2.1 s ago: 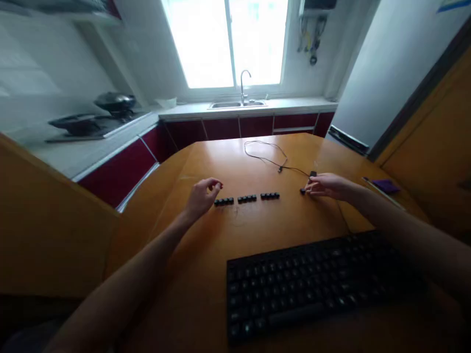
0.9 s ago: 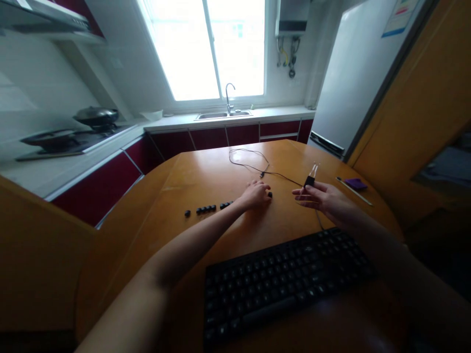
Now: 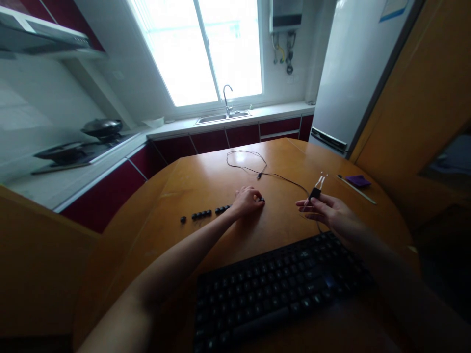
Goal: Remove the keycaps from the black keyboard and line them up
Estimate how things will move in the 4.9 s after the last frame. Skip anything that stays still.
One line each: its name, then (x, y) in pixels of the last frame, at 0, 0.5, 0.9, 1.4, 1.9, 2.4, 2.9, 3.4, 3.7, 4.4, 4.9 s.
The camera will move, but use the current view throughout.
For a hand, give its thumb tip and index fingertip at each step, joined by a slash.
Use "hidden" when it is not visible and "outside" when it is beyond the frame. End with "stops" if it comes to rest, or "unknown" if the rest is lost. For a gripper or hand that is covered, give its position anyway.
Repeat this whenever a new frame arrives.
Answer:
black wire keycap puller: (316, 193) (319, 193) (332, 193) (318, 228) (312, 218) (275, 221) (294, 186) (293, 190) (294, 190) (294, 190) (292, 212)
black keyboard: (285, 284) (285, 284) (285, 284) (285, 284) (281, 295) (247, 304) (251, 291) stops
black keycap: hidden hidden hidden hidden hidden hidden (285, 200) (285, 205) (279, 203) (265, 199) (266, 199)
left hand: (263, 202)/(261, 200) (263, 202)/(261, 200) (265, 197)/(263, 195) (308, 243)/(312, 240) (319, 243)/(318, 240) (284, 245)/(277, 245) (289, 205)/(289, 197) (287, 207)/(286, 203) (273, 197)/(271, 194) (270, 201)/(266, 199) (270, 197)/(266, 193)
right hand: (307, 198)/(301, 204) (311, 196)/(305, 204) (321, 200)/(318, 204) (318, 232)/(318, 239) (312, 225)/(314, 232) (277, 230)/(274, 237) (289, 192)/(287, 196) (289, 196)/(287, 203) (290, 196)/(288, 202) (289, 194)/(288, 201) (289, 220)/(291, 225)

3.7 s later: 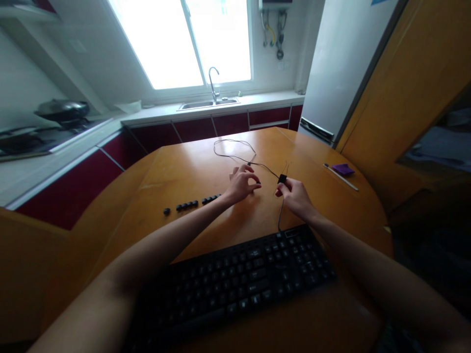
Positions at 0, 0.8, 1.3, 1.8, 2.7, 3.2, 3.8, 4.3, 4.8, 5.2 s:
black wire keycap puller: (283, 178) (283, 179) (280, 200) (278, 197) (274, 192) (274, 189) (278, 184) (290, 175) stops
black keycap: (267, 192) (253, 189) stops
black keycap: hidden hidden hidden hidden (268, 206) (268, 203) (271, 198) (260, 188) stops
left hand: (261, 186)/(259, 183) (259, 191)/(255, 189) (258, 187)/(255, 183) (257, 206)/(258, 208) (271, 211)/(269, 206) (270, 208)/(268, 199) (274, 202)/(272, 195) (263, 191)/(261, 188) (263, 191)/(259, 187) (233, 169)/(232, 171)
right hand: (278, 185)/(276, 191) (277, 183)/(277, 190) (277, 209)/(278, 213) unknown

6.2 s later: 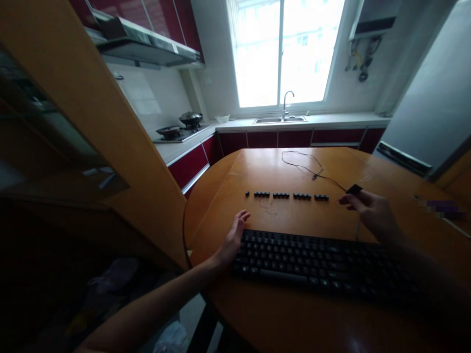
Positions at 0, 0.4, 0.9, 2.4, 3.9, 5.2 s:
black wire keycap puller: (355, 190) (282, 210) (254, 236) (280, 204) stops
black keycap: hidden hidden hidden (272, 216) (244, 202) (245, 197)
left hand: (238, 219)/(244, 212) (261, 189)/(267, 196) (260, 196)/(263, 200) (274, 221)/(272, 206) (246, 206)/(244, 200) (249, 200)/(246, 199)
right hand: (348, 193)/(346, 198) (278, 218)/(277, 222) (256, 239)/(255, 244) (274, 207)/(272, 209) (277, 206)/(276, 212) (275, 208)/(275, 214)

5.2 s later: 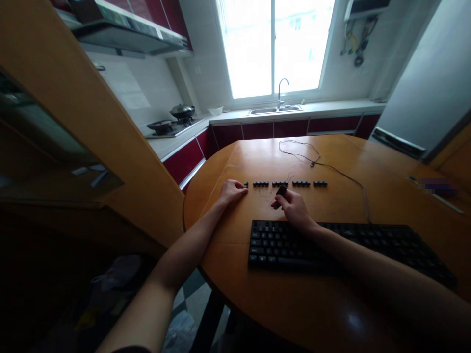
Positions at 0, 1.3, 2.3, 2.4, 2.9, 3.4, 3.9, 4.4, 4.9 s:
black wire keycap puller: (282, 191) (276, 196) (262, 215) (261, 215) (261, 213) (275, 195) (280, 189) stops
left hand: (248, 190)/(245, 189) (248, 190)/(245, 189) (268, 200)/(269, 202) (269, 201)/(269, 202) (271, 203)/(270, 205) (271, 200)/(271, 203) (275, 206)/(273, 200) (275, 207)/(273, 196) (276, 209)/(276, 203)
right hand: (275, 195)/(275, 201) (271, 200)/(271, 205) (263, 222)/(267, 228) (263, 221)/(268, 228) (263, 221)/(267, 226) (271, 201)/(268, 203) (276, 194)/(274, 197) (276, 195)/(274, 197) (277, 196)/(275, 201)

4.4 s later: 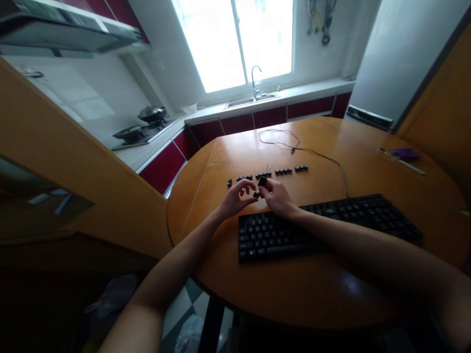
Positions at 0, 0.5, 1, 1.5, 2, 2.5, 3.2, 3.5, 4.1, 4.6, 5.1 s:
black wire keycap puller: (263, 182) (263, 183) (263, 185) (263, 185) (263, 185) (262, 185) (262, 185) (260, 187) (249, 213) (255, 211) (256, 203)
black keycap: (256, 195) (258, 198) (233, 181) stops
left hand: (260, 200)/(257, 189) (261, 202)/(261, 196) (238, 184)/(237, 180) (238, 188)/(235, 180) (237, 187)/(232, 177) (236, 186)/(230, 177) (236, 186)/(230, 177) (235, 184)/(230, 176) (251, 200)/(253, 198) (253, 230)/(259, 218) (255, 227)/(260, 218)
right hand: (260, 188)/(258, 191) (260, 189)/(260, 194) (261, 191)/(260, 197) (260, 191)/(260, 197) (260, 192)/(261, 197) (259, 192)/(260, 198) (259, 193)/(259, 199) (257, 194)/(258, 199) (254, 219)/(257, 223) (251, 216)/(255, 221) (249, 205)/(254, 215)

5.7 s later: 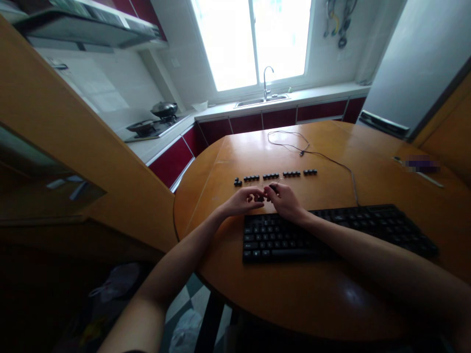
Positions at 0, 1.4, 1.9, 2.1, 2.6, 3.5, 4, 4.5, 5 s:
left hand: (265, 206)/(267, 199) (265, 199)/(266, 194) (265, 200)/(266, 195) (265, 201)/(265, 196) (263, 198)/(263, 195) (262, 193)/(264, 188) (262, 194)/(260, 185) (265, 200)/(263, 187) (265, 198)/(263, 185)

